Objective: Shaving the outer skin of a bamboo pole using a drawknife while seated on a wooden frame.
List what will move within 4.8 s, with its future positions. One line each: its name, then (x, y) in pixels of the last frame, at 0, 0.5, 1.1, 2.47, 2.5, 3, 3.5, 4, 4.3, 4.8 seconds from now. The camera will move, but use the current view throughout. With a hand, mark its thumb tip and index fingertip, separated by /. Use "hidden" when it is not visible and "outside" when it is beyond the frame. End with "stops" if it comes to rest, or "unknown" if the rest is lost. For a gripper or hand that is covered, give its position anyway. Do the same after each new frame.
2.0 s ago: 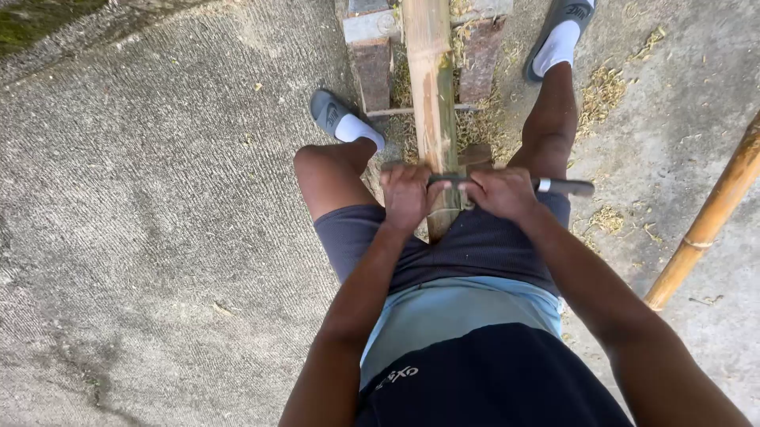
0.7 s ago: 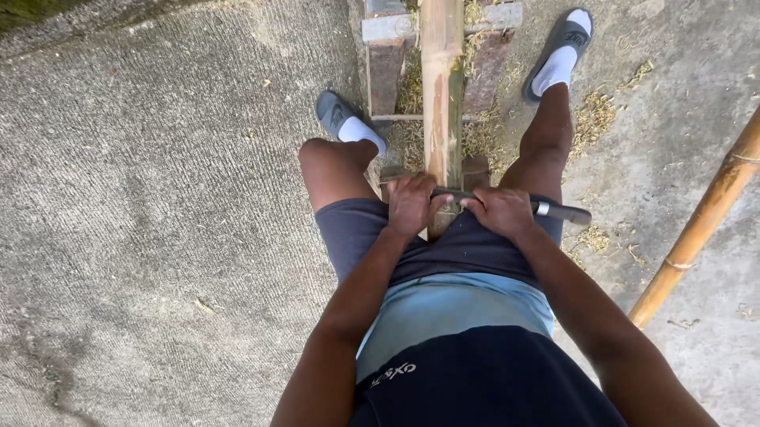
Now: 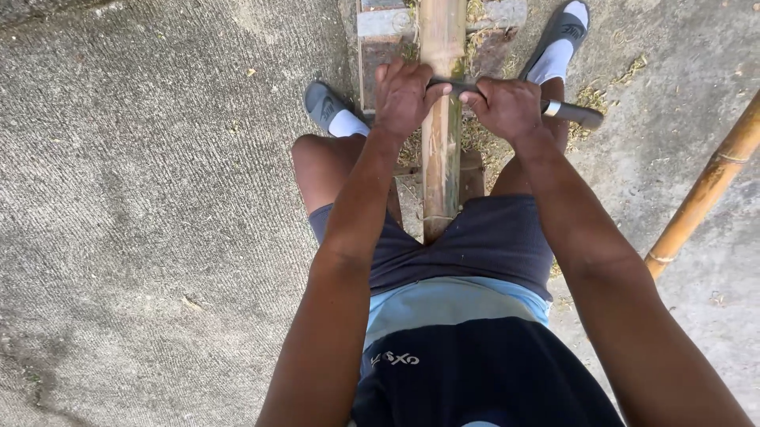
long knife with dark handle: (482, 94) (485, 118) (477, 107) (486, 180) (484, 190) (483, 162) (485, 79) (475, 155) (476, 214) (491, 127)
left hand: (452, 90)/(430, 84) (451, 114)/(432, 106) (451, 99)/(431, 90) (453, 180)/(435, 168) (453, 189)/(435, 177) (453, 155)/(430, 137) (445, 78)/(419, 66) (438, 155)/(416, 146) (442, 208)/(422, 198) (458, 122)/(435, 114)
right hand: (457, 97)/(485, 101) (461, 117)/(483, 121) (459, 107)/(482, 116) (463, 183)/(483, 183) (463, 193)/(483, 192) (463, 161)/(485, 164) (452, 84)/(481, 87) (448, 159)/(471, 160) (453, 218)/(471, 216) (467, 125)/(488, 130)

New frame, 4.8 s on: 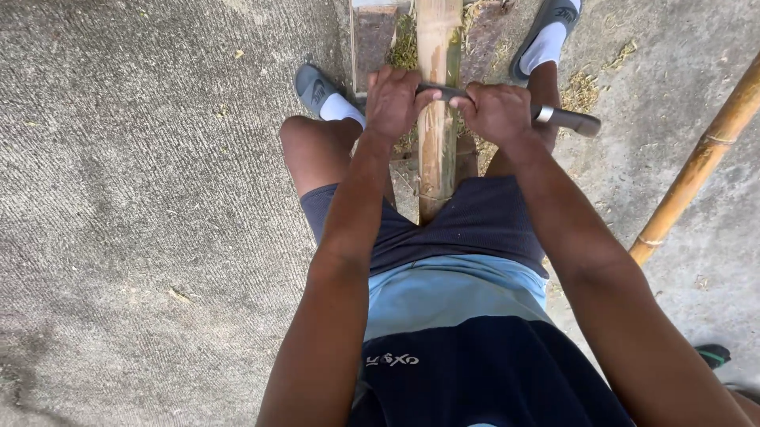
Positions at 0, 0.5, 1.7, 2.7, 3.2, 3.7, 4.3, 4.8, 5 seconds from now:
long knife with dark handle: (475, 101) (475, 136) (482, 50) (464, 180) (466, 49) (465, 53) (458, 114) (464, 46) (459, 52)
left hand: (442, 96)/(418, 90) (440, 134)/(417, 126) (438, 50)/(413, 47) (426, 179)/(408, 169) (426, 41)/(401, 20) (426, 52)/(399, 37) (411, 107)/(397, 109) (416, 42)/(396, 44) (408, 52)/(389, 50)
right hand: (451, 99)/(472, 105) (450, 137)/(472, 141) (449, 53)/(474, 54) (439, 183)/(458, 180) (438, 48)/(460, 52) (432, 53)/(458, 58) (429, 116)/(439, 118) (428, 51)/(451, 49) (421, 59)/(446, 55)

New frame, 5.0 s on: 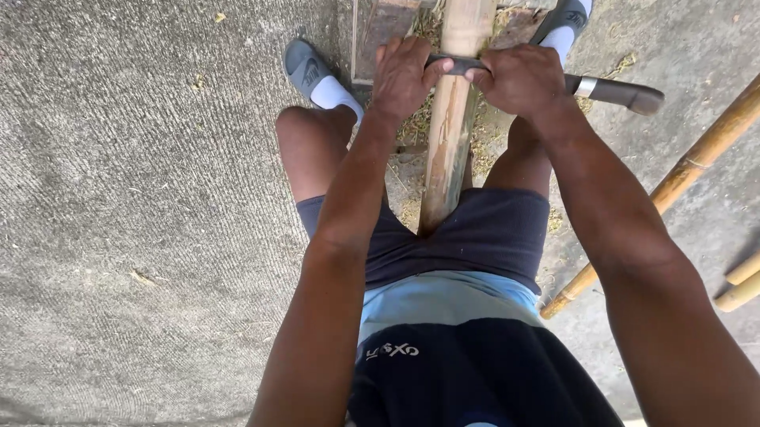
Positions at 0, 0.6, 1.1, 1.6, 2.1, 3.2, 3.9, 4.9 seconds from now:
long knife with dark handle: (506, 72) (488, 174) (489, 91) (484, 71) (483, 81) (467, 192) (479, 97) (487, 127)
left hand: (452, 64)/(427, 56) (427, 176)/(415, 171) (428, 103)/(404, 107) (430, 77)/(402, 75) (428, 87)/(400, 81) (429, 191)/(410, 178) (433, 97)/(406, 88) (441, 127)/(420, 116)
right hand: (466, 74)/(490, 73) (457, 181)/(471, 172) (512, 98)/(547, 96) (506, 78)/(546, 86) (504, 87)/(536, 89) (495, 204)/(522, 206) (505, 106)/(537, 110) (518, 140)/(549, 144)

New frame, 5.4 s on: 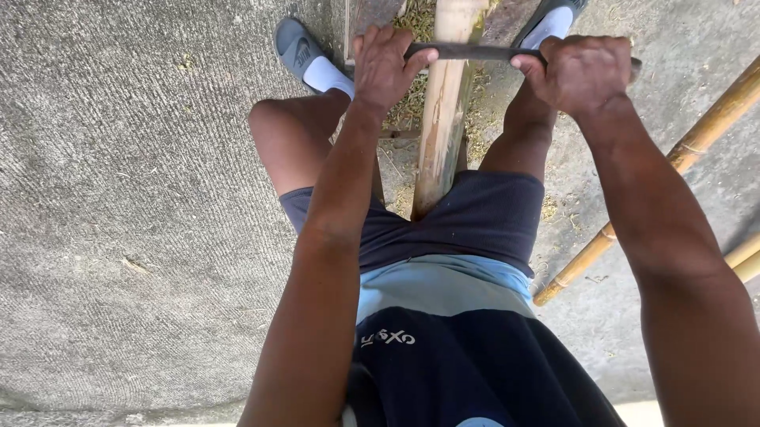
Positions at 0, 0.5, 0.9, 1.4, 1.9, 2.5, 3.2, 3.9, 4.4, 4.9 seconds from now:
long knife with dark handle: (490, 53) (472, 136) (467, 168) (499, 37) (482, 105) (467, 157) (478, 51) (453, 156) (483, 75) (490, 16)
left hand: (440, 57)/(410, 48) (426, 138)/(404, 129) (432, 168)/(414, 157) (445, 40)/(417, 28) (428, 109)/(404, 101) (427, 160)/(408, 153) (419, 58)/(394, 53) (407, 156)/(387, 147) (445, 69)/(420, 59) (448, 14)/outside
right hand: (519, 62)/(556, 70) (495, 146)/(524, 151) (496, 186)/(524, 189) (535, 48)/(564, 46) (500, 114)/(535, 122) (493, 169)/(522, 170) (497, 55)/(536, 57) (469, 165)/(497, 166) (506, 87)/(532, 98) (514, 28)/(536, 39)

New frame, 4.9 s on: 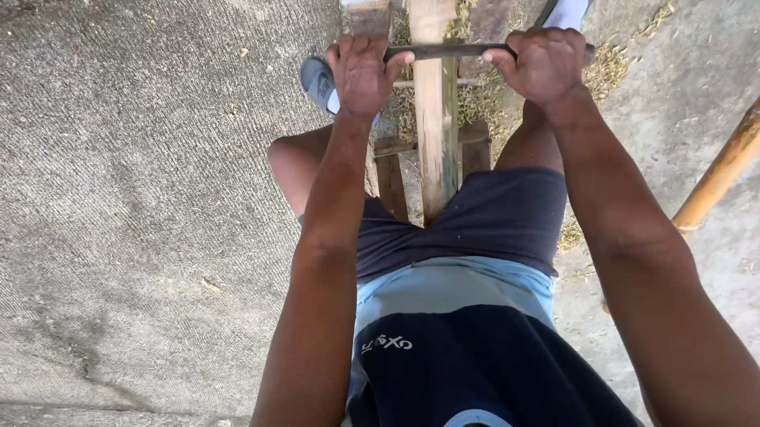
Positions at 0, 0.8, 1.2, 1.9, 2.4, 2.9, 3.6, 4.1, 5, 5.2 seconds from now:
long knife with dark handle: (461, 50) (474, 178) (472, 150) (479, 200) (464, 69) (455, 84) (474, 178) (461, 84) (455, 137) (461, 181)
left hand: (413, 58)/(385, 47) (431, 182)/(408, 172) (429, 155)/(407, 154) (437, 202)/(416, 190) (423, 72)/(395, 59) (417, 87)/(391, 77) (438, 185)/(417, 172) (420, 86)/(393, 79) (421, 144)/(397, 139) (428, 192)/(403, 186)
right hand: (489, 58)/(520, 60) (493, 190)/(518, 186) (491, 158)/(520, 159) (502, 212)/(524, 207) (484, 75)/(512, 88) (475, 90)/(501, 93) (497, 183)/(514, 177) (483, 92)/(505, 98) (480, 140)/(498, 143) (484, 178)/(500, 175)

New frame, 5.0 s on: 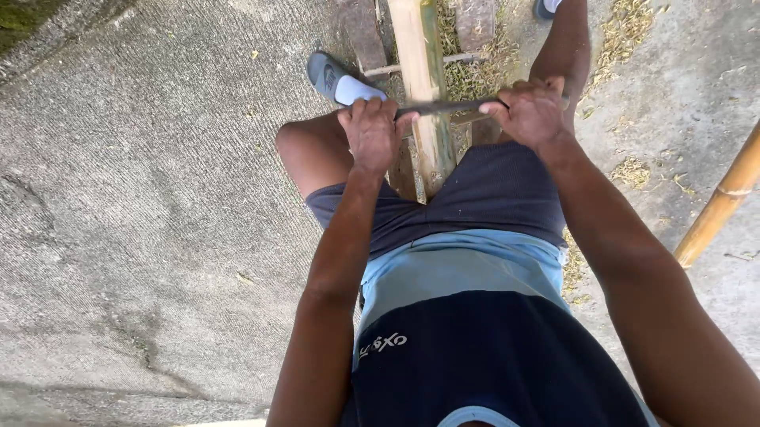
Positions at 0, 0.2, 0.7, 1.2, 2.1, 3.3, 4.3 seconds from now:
long knife with dark handle: (454, 107) (464, 151) (457, 56) (447, 25) (470, 115) (473, 157) (466, 128)
left hand: (415, 117)/(392, 115) (429, 165)/(405, 162) (420, 61)/(393, 61) (411, 26)/(387, 3) (434, 127)/(413, 126) (433, 167)/(412, 160) (426, 139)/(404, 137)
right hand: (481, 108)/(505, 109) (489, 146)/(509, 142) (486, 60)/(514, 70) (488, 37)/(502, 35) (498, 118)/(524, 121) (498, 159)/(522, 153) (495, 130)/(522, 130)

